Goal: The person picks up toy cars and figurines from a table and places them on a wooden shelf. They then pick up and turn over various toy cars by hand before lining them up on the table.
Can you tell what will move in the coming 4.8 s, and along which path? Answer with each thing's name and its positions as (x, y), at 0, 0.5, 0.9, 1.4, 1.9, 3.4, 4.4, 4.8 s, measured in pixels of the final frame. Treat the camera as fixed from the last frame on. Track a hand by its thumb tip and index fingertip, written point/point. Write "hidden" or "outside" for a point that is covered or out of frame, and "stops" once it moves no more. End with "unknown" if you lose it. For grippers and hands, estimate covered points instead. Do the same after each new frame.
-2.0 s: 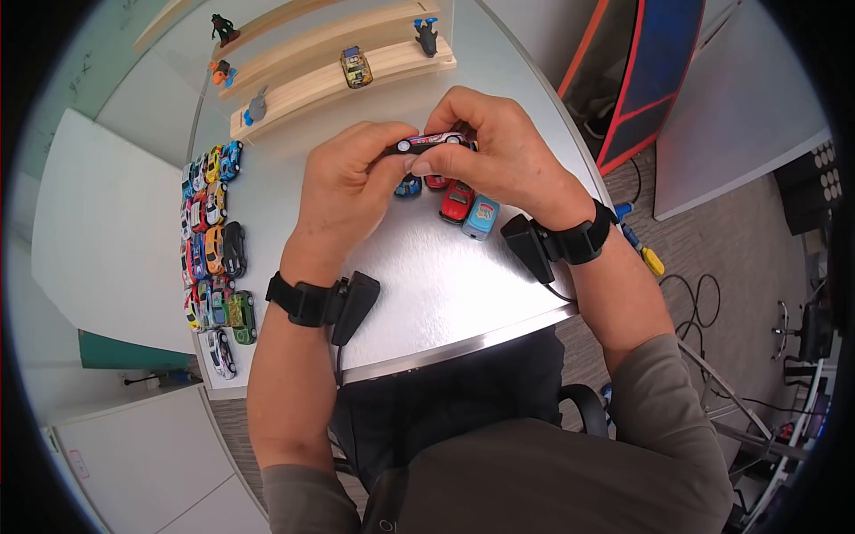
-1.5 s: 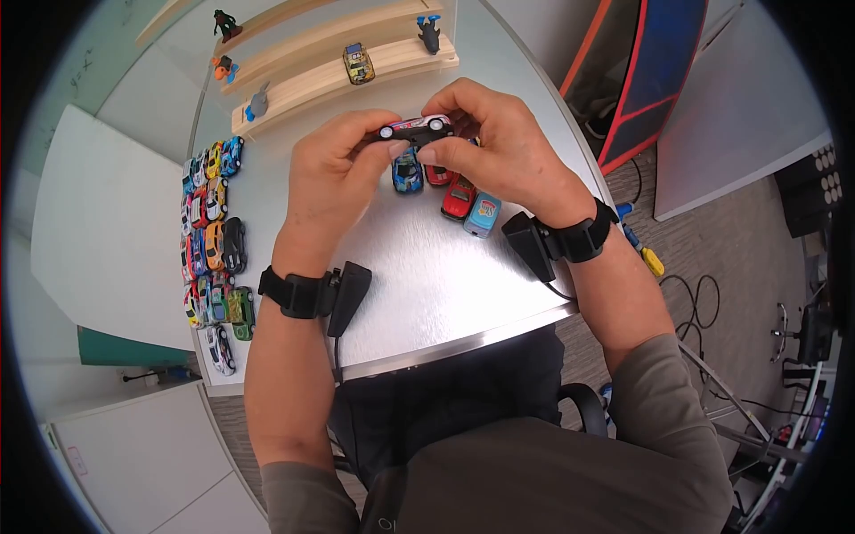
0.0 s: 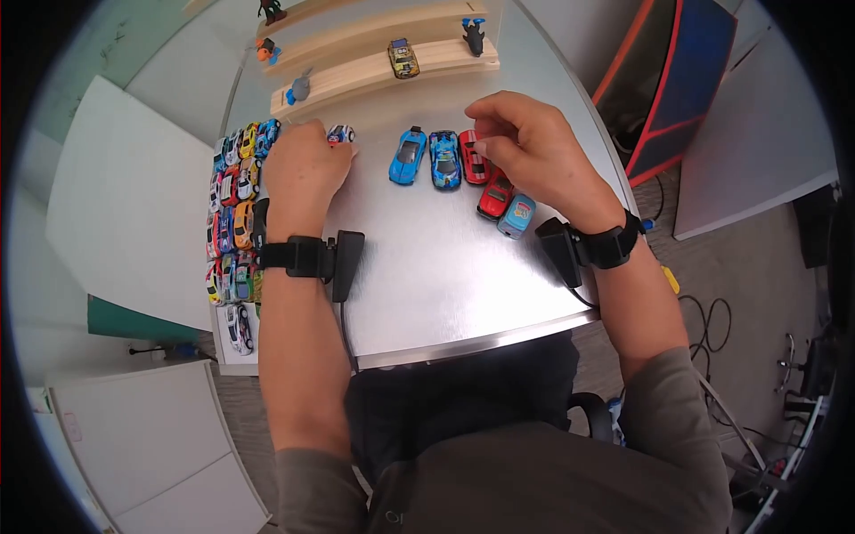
bright blue toy sports car: (407, 156) (412, 144) (446, 155) (446, 136) (469, 145) (460, 139) (458, 129) (460, 127)
left hand: (346, 149)/(320, 148) (408, 157)/(405, 128) (430, 145)/(447, 142) (445, 159)/(453, 130) (457, 160)/(473, 135) (455, 155)/(463, 129) (452, 149)/(461, 122) (440, 146)/(457, 118)
right hand: (491, 139)/(474, 116) (486, 140)/(474, 114) (470, 154)/(452, 139) (475, 140)/(463, 131) (459, 168)/(483, 145) (470, 162)/(478, 136) (472, 146)/(477, 132) (476, 138)/(474, 122)

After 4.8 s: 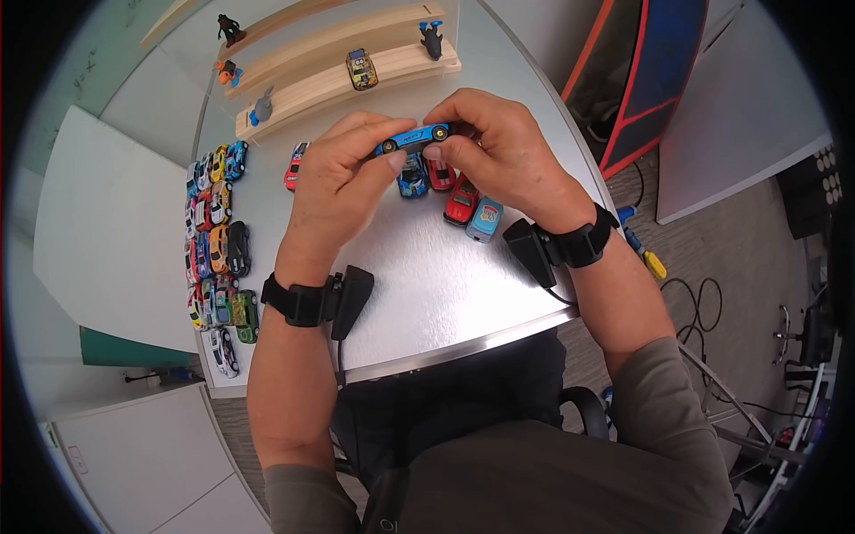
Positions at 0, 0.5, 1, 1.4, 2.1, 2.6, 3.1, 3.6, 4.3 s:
bright blue toy sports car: (413, 138) (412, 141) (415, 141) (414, 142) (405, 137) (407, 141) (403, 138) (413, 147) (400, 167)
left hand: (397, 158)/(413, 128) (400, 160)/(415, 126) (396, 162)/(414, 129) (399, 160)/(415, 127) (393, 155)/(407, 126) (399, 157)/(410, 128) (393, 153)/(407, 124) (393, 157)/(407, 140) (399, 174)/(401, 159)
right hand: (434, 146)/(431, 129) (433, 149)/(433, 133) (433, 148)/(432, 131) (434, 149)/(429, 130) (434, 141)/(427, 124) (433, 144)/(427, 131) (441, 130)/(421, 115) (441, 139)/(425, 123) (439, 155)/(421, 140)

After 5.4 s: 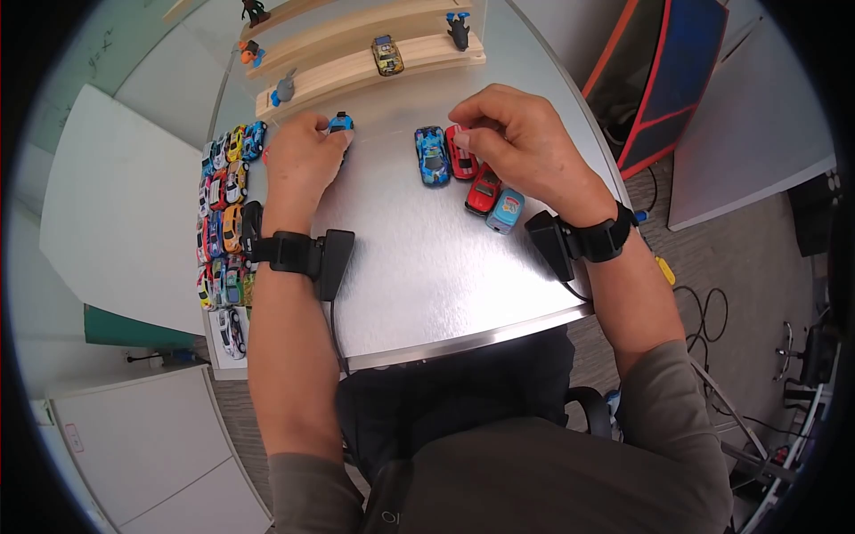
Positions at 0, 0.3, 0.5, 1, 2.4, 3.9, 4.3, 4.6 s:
blue camouflage-patterned toy car: (432, 156) (432, 156) (432, 156) (423, 154) (455, 143) (444, 143) (452, 149) (459, 148)
left hand: (344, 134)/(322, 127) (356, 127)/(333, 113) (431, 150)/(419, 109) (418, 173)/(421, 135) (436, 159)/(452, 132) (429, 155)/(444, 130) (435, 164)/(456, 139) (442, 167)/(462, 141)
right hand: (464, 135)/(460, 121) (464, 133)/(461, 121) (465, 129)/(462, 120) (465, 135)/(463, 120) (457, 150)/(463, 128) (465, 151)/(459, 132) (458, 162)/(467, 138) (454, 172)/(478, 140)

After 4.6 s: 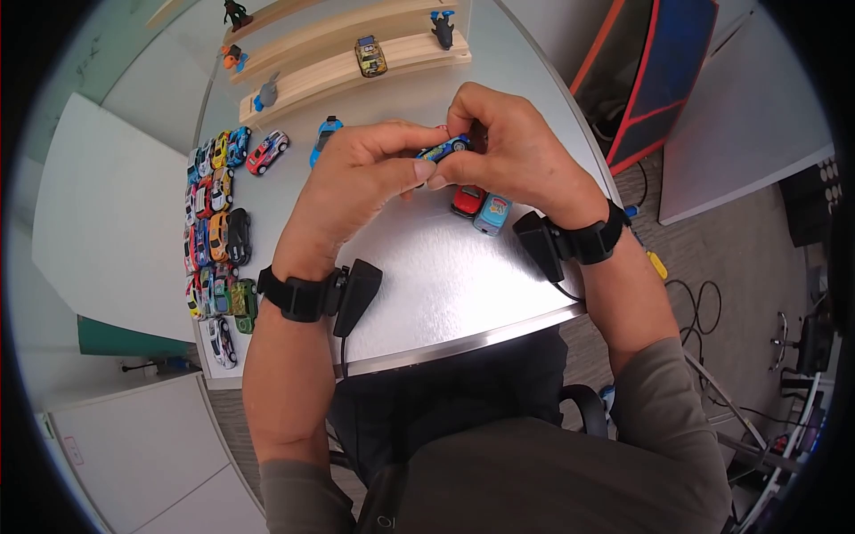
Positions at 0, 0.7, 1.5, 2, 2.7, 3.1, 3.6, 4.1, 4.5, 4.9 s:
blue camouflage-patterned toy car: (441, 152) (437, 151) (437, 151) (444, 152) (427, 146) (427, 146) (434, 148) (433, 149) (420, 145) (418, 145)
left hand: (426, 170)/(446, 142) (422, 161)/(440, 137) (421, 163)/(440, 139) (431, 168)/(448, 143) (413, 154)/(429, 134) (413, 153)/(429, 133) (420, 160)/(437, 138) (419, 148)/(435, 132) (396, 126)/(419, 123) (393, 119)/(417, 124)
right hand: (439, 175)/(463, 141) (441, 173)/(456, 136) (449, 161)/(458, 142) (441, 176)/(467, 139) (456, 149)/(446, 138) (456, 139)/(445, 132) (445, 154)/(451, 139) (441, 172)/(450, 130) (457, 149)/(435, 122) (455, 150)/(432, 121)

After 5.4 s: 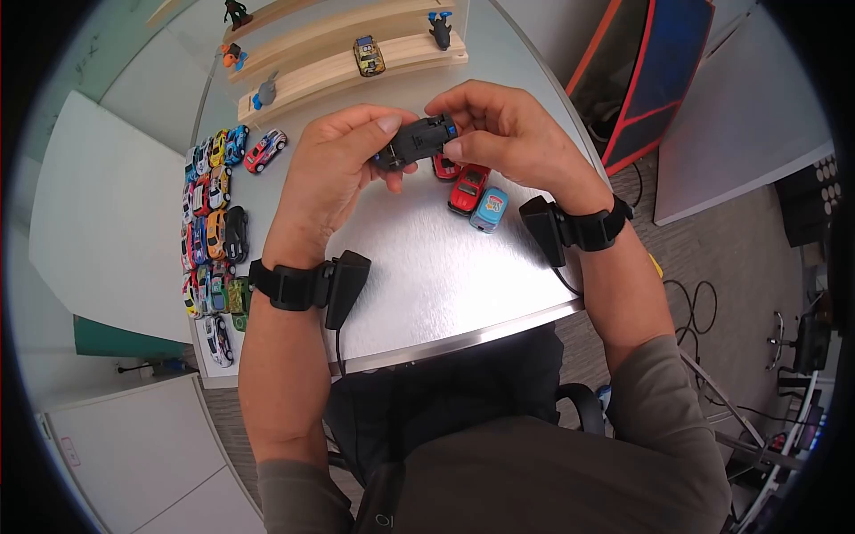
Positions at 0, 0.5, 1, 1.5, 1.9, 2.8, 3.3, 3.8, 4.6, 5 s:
blue camouflage-patterned toy car: (415, 142) (413, 141) (424, 130) (429, 131) (428, 129) (425, 129) (425, 129) (426, 128) stops
left hand: (391, 115)/(414, 120) (392, 114)/(413, 123) (409, 144)/(418, 116) (418, 152)/(422, 117) stops
right hand: (452, 150)/(428, 114) (446, 142)/(430, 124) (446, 132)/(436, 120) (450, 138)/(440, 117) (453, 134)/(438, 109) (449, 138)/(434, 105) (449, 140)/(434, 107) (446, 136)/(435, 106) (451, 122)/(445, 104) (453, 121)/(449, 111)

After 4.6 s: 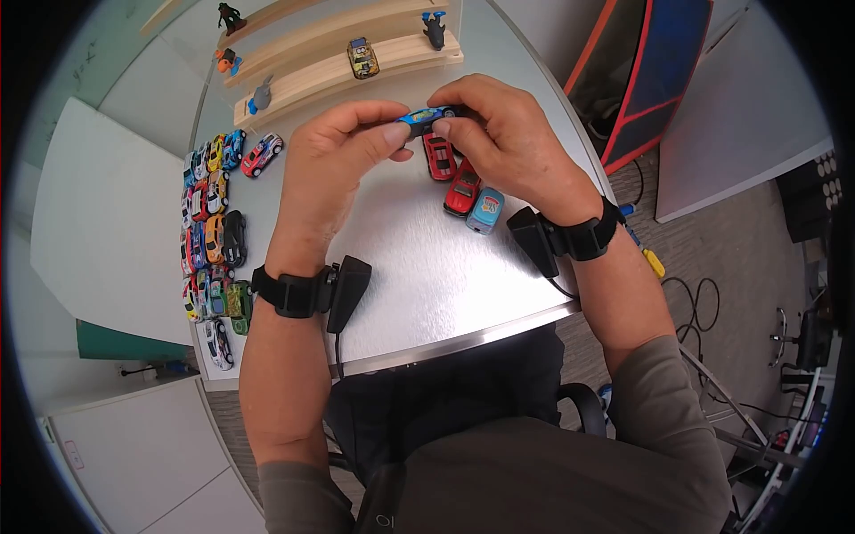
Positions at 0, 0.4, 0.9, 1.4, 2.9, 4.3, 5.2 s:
left hand: (395, 128)/(404, 109) (385, 121)/(403, 108) (378, 115)/(403, 107) (385, 132)/(404, 109) (400, 143)/(413, 115) (375, 132)/(396, 104) (398, 146)/(399, 98)
right hand: (444, 124)/(437, 105) (445, 122)/(442, 113) (439, 117)/(433, 119) (439, 114)/(434, 120) (445, 129)/(428, 128) (450, 122)/(430, 106) (438, 145)/(428, 104)

